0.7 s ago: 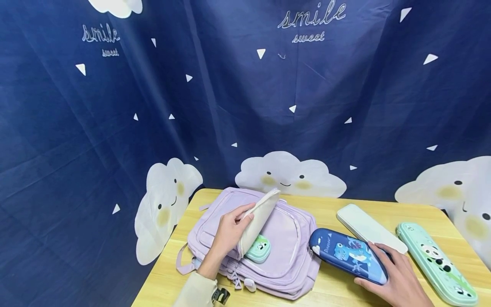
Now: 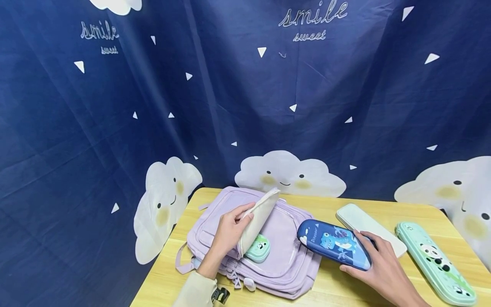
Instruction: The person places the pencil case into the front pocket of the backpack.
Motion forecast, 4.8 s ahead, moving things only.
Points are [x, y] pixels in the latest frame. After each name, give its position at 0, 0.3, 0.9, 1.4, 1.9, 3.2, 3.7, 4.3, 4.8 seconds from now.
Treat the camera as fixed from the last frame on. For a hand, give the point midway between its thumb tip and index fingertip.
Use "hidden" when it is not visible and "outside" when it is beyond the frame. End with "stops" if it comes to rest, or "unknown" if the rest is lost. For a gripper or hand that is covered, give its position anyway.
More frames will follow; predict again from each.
blue dinosaur pencil case: [336, 245] [327, 241] [311, 237] [301, 232] [288, 229] [279, 227] stops
right hand: [347, 251] [339, 246] [322, 241] [312, 236] [301, 233] [287, 230] [292, 232] [300, 234] [300, 235]

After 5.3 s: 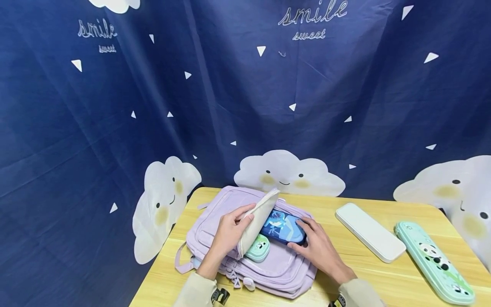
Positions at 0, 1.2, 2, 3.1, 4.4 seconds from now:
blue dinosaur pencil case: [278, 226] [275, 224] [273, 224] [271, 223] [268, 222]
right hand: [292, 233] [280, 229] [281, 230] [277, 229] [271, 229]

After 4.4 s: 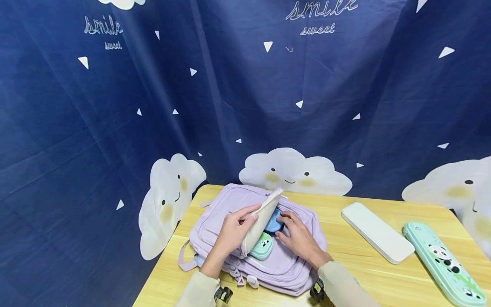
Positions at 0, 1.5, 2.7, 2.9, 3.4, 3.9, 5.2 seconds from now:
right hand: [276, 227] [334, 232] [367, 241] [371, 241] [376, 238] stops

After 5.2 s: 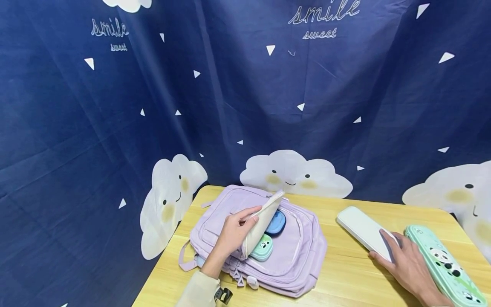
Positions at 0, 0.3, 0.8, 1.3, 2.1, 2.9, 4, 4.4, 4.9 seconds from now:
white pencil case: [371, 235] [366, 233] [355, 232] [352, 231] [333, 230] [315, 229] [297, 225] [293, 225] [290, 224]
right hand: [378, 242] [374, 241] [363, 241] [362, 240] [343, 241] [324, 238] [305, 233] [302, 231] [297, 230]

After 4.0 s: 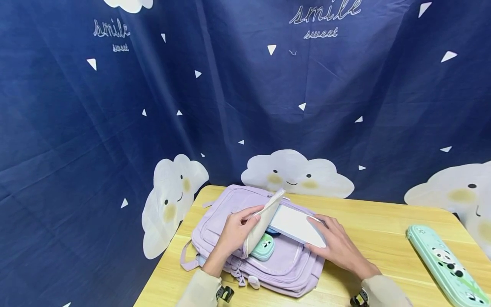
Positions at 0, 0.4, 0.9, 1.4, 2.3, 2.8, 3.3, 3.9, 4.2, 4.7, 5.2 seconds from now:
white pencil case: [298, 225] [294, 224] [291, 224] [287, 223] [281, 221] [282, 222] [284, 222] [279, 221] stops
right hand: [307, 232] [304, 231] [299, 230] [294, 228] [281, 225] [296, 228] [297, 229] [286, 226] [282, 223] stops

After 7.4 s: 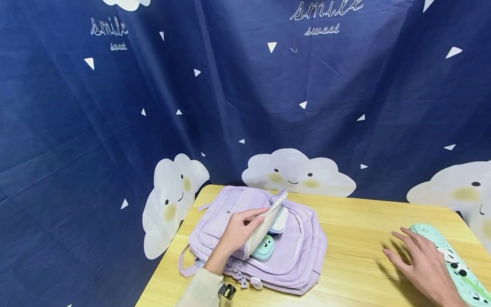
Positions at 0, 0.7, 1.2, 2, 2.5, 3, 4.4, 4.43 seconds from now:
mint green panda pencil case: [451, 264] [451, 264] [451, 264] [448, 264] [443, 263] [421, 256] [365, 246] [364, 246]
right hand: [390, 243] [421, 251] [438, 257] [450, 265] [447, 264] [425, 260] [370, 255] [369, 255]

